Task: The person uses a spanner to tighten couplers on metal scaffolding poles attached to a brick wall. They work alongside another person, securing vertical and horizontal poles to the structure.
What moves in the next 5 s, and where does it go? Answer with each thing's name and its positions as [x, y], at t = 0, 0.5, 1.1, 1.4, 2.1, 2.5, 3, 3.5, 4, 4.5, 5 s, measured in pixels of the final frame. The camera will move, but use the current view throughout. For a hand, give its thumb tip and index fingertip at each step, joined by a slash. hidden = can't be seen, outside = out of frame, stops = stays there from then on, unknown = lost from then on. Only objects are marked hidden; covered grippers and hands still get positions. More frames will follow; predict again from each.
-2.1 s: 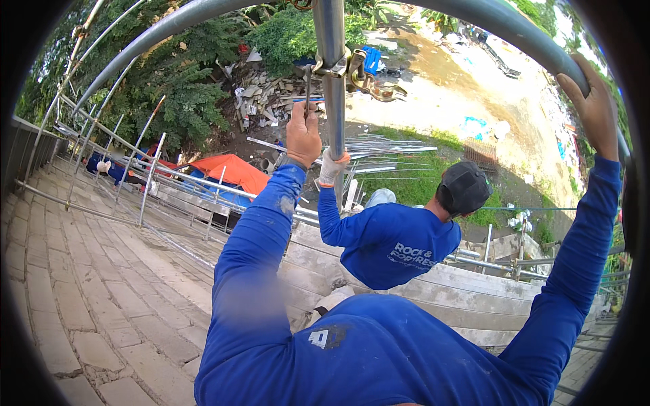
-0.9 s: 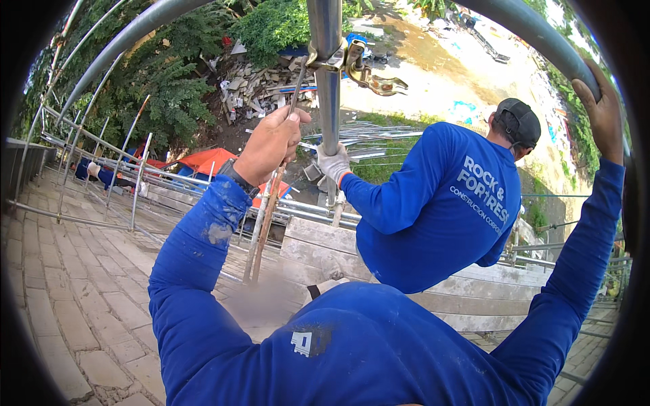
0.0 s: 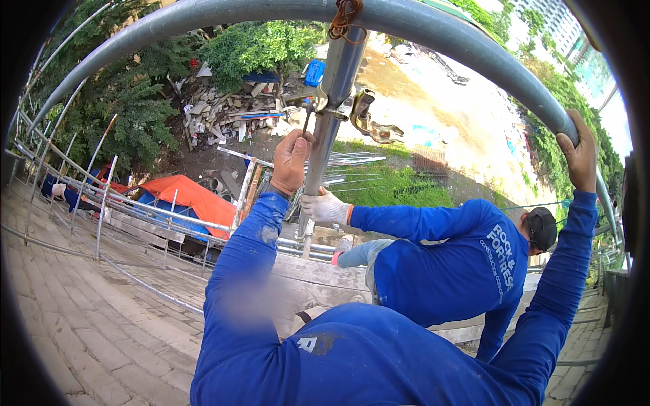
steel open-ended spanner: [307, 124] [311, 124] [282, 132] [271, 126] [308, 128] [299, 138] [291, 138] [291, 134] [310, 121] [304, 139] [292, 152]
left hand: [302, 137]/[311, 143] [310, 133]/[313, 138] [269, 152]/[279, 165] [267, 152]/[277, 159] [306, 144]/[312, 151] [292, 153]/[300, 167] [278, 161]/[292, 166] [283, 158]/[292, 161] [306, 134]/[311, 130] [297, 160]/[305, 157] [293, 196]/[295, 182]
right hand: [558, 133]/[566, 113] [549, 129]/[557, 107] [549, 120]/[562, 99] [549, 126]/[562, 106] [558, 132]/[566, 111] [550, 126]/[561, 107] [546, 122]/[559, 105] [555, 127]/[564, 109] [560, 135]/[569, 113] [557, 131]/[566, 111] [554, 129]/[564, 109]

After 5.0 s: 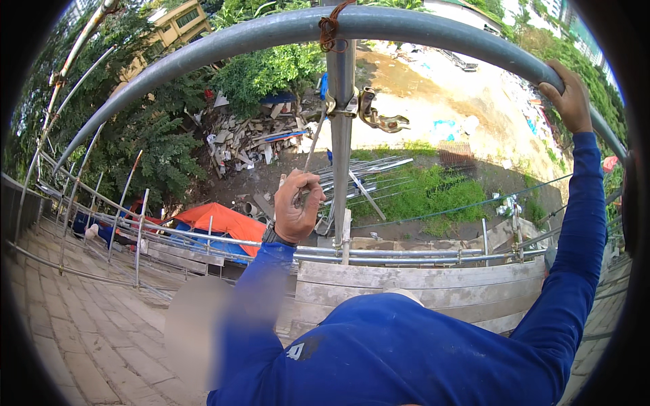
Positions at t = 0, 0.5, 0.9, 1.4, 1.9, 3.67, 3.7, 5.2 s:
steel open-ended spanner: [312, 152] [295, 86] [280, 86] [305, 154] [321, 152] [315, 75] [333, 66] [299, 72]
left hand: [319, 190]/[318, 177] [306, 83]/[304, 87] [289, 79]/[290, 84] [308, 173]/[308, 163] [325, 180]/[324, 173] [323, 77]/[318, 83] [331, 81]/[323, 86] [320, 90]/[317, 101]
right hand: [539, 84]/[546, 63] [542, 87]/[549, 64] [543, 86]/[550, 64] [367, 109]/[371, 83] [359, 103]/[360, 92] [362, 103]/[364, 92] [364, 101]/[366, 92] [353, 107]/[358, 91]

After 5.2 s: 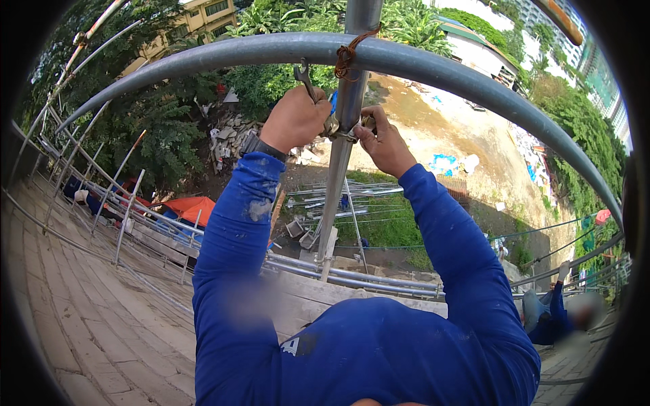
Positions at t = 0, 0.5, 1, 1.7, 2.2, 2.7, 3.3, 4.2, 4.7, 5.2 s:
steel open-ended spanner: [310, 89] [299, 173] [290, 169] [297, 138] [296, 150] [303, 158] [292, 171] stops
brass-coloured scaffold coupler: [353, 130] [353, 132] [342, 127] [341, 151] [341, 146] [341, 148] [335, 156] [331, 164] stops
left hand: [326, 110]/[321, 120] [311, 158]/[312, 151] [307, 145]/[309, 142] [306, 142]/[311, 141] [303, 146]/[306, 144] [301, 145]/[306, 147] [291, 149]/[298, 155] stops
right hand: [354, 130]/[362, 116] [353, 130]/[362, 117] [342, 125]/[353, 112] [346, 147]/[351, 136] [344, 151]/[352, 138] [338, 155]/[348, 143] [334, 163]/[341, 149] [330, 167]/[340, 154] stops

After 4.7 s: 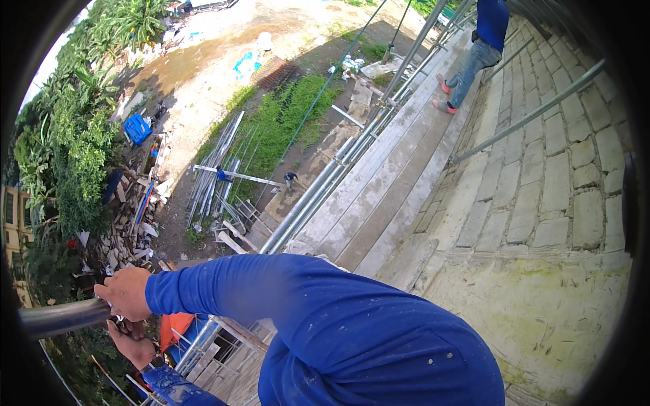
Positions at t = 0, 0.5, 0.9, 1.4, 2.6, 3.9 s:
steel open-ended spanner: [126, 328] [126, 327] [129, 330] [129, 329] [152, 329] [124, 347]
brass-coloured scaffold coupler: [113, 313] [114, 312] [114, 314] [115, 314] [128, 297] [349, 235]
left hand: [108, 321]/[116, 314] [108, 320]/[115, 313] [110, 323]/[119, 317] [108, 321]/[116, 314] [134, 321]/[149, 324] [121, 332]/[122, 322]
right hand: [120, 314]/[109, 293] [120, 314]/[108, 292] [120, 315]/[108, 291] [121, 316]/[109, 293] [129, 297]/[120, 281] [348, 241]/[357, 231]

